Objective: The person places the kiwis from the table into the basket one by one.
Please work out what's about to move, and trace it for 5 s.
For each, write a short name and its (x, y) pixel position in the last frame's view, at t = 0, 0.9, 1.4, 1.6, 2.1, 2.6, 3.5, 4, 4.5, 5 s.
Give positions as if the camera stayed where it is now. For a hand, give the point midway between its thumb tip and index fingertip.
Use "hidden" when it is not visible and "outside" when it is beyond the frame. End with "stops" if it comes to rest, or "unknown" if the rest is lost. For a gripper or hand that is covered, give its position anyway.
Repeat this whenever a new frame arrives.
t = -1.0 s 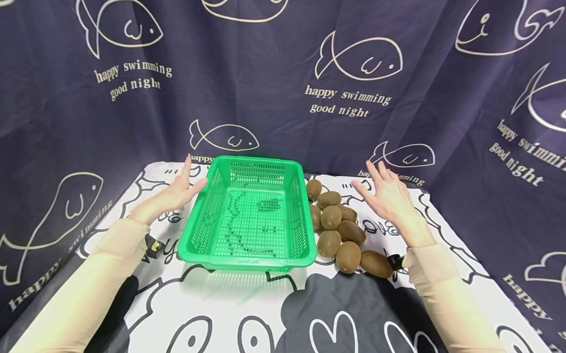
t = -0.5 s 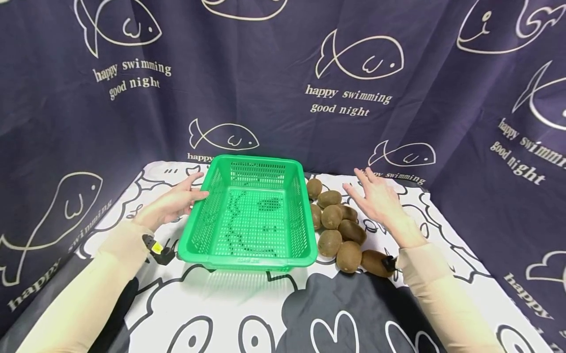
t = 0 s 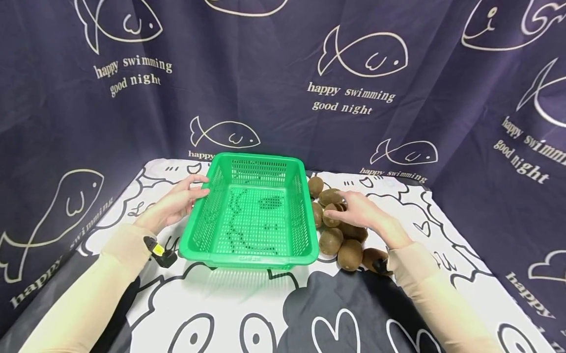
brown kiwi: (332, 215) (332, 215) (332, 215) (330, 215) (330, 215) (330, 214) (329, 214) (325, 208) (321, 204) (317, 185)
right hand: (333, 205) (333, 215) (332, 215) (334, 211) (335, 211) (334, 211) (333, 210) (328, 206) (326, 203) (323, 186)

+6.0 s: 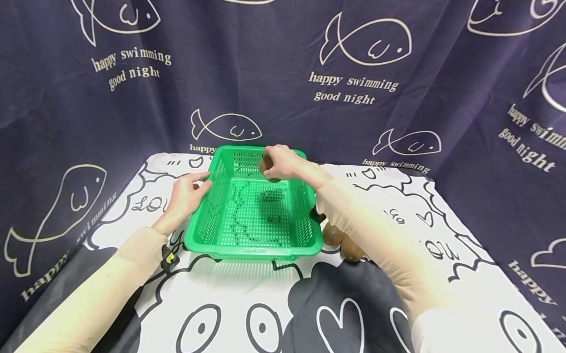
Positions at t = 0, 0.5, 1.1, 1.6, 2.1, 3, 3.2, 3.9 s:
brown kiwi: (269, 168) (247, 182) (240, 197) (256, 193) stops
right hand: (268, 166) (248, 182) (241, 197) (245, 188) (292, 165) (349, 202) (349, 204) (349, 200)

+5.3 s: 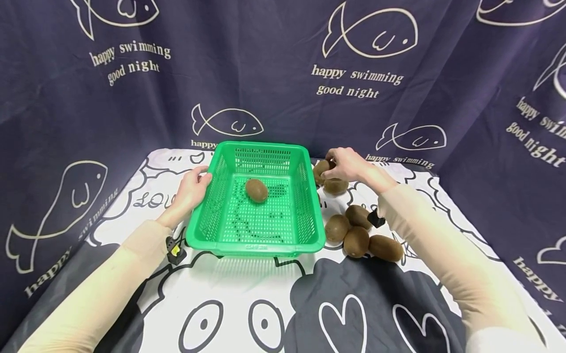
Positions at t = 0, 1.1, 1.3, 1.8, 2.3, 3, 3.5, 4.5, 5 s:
brown kiwi: (325, 169) (281, 169) (279, 174) (277, 186) (276, 194) (283, 204) stops
brown kiwi: (335, 185) (335, 185) (335, 185) (335, 185) (335, 185) (335, 185) (332, 185) (331, 179) (327, 167)
right hand: (331, 169) (286, 172) (284, 178) (284, 191) (283, 197) (314, 152) (336, 178) (335, 181) (333, 168)

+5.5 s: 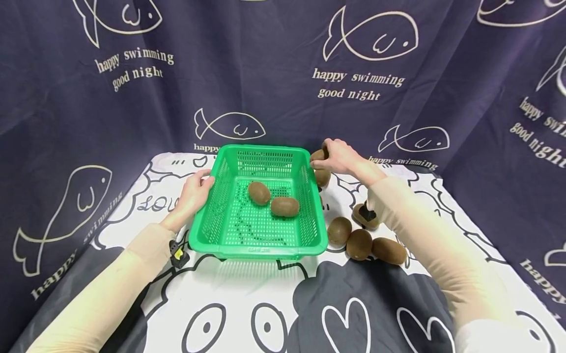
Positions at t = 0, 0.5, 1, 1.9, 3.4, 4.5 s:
brown kiwi: (319, 159) (298, 163) (283, 176) (280, 185) (277, 189) (277, 189)
right hand: (324, 159) (302, 164) (286, 176) (283, 184) (320, 167) (317, 199)

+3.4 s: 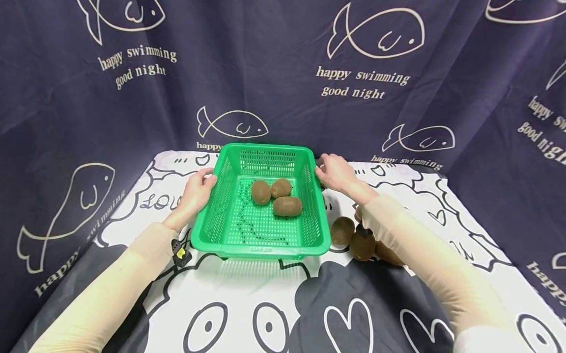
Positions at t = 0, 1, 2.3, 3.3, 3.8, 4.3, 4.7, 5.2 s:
brown kiwi: hidden (328, 206) (332, 179) (299, 176) (288, 194) (281, 212) (282, 220) (288, 228)
right hand: (323, 167) (320, 198) (332, 170) (297, 169) (284, 188) (278, 212) (279, 223) (288, 201)

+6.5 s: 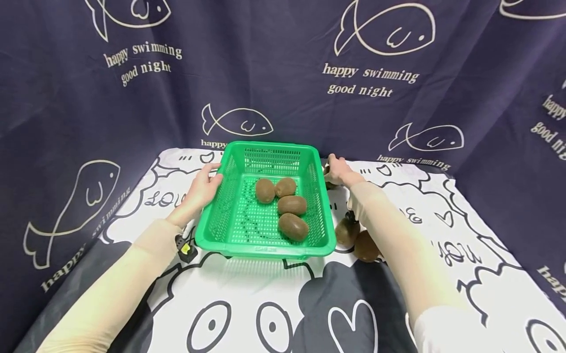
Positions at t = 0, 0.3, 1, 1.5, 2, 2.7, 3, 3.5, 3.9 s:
brown kiwi: (329, 176) (330, 175) (330, 173) (336, 164) (330, 156) (302, 162) (292, 171) (281, 184) (279, 194)
right hand: (333, 171) (333, 174) (332, 170) (339, 160) (332, 151) (301, 160) (292, 171) (281, 183) (281, 178)

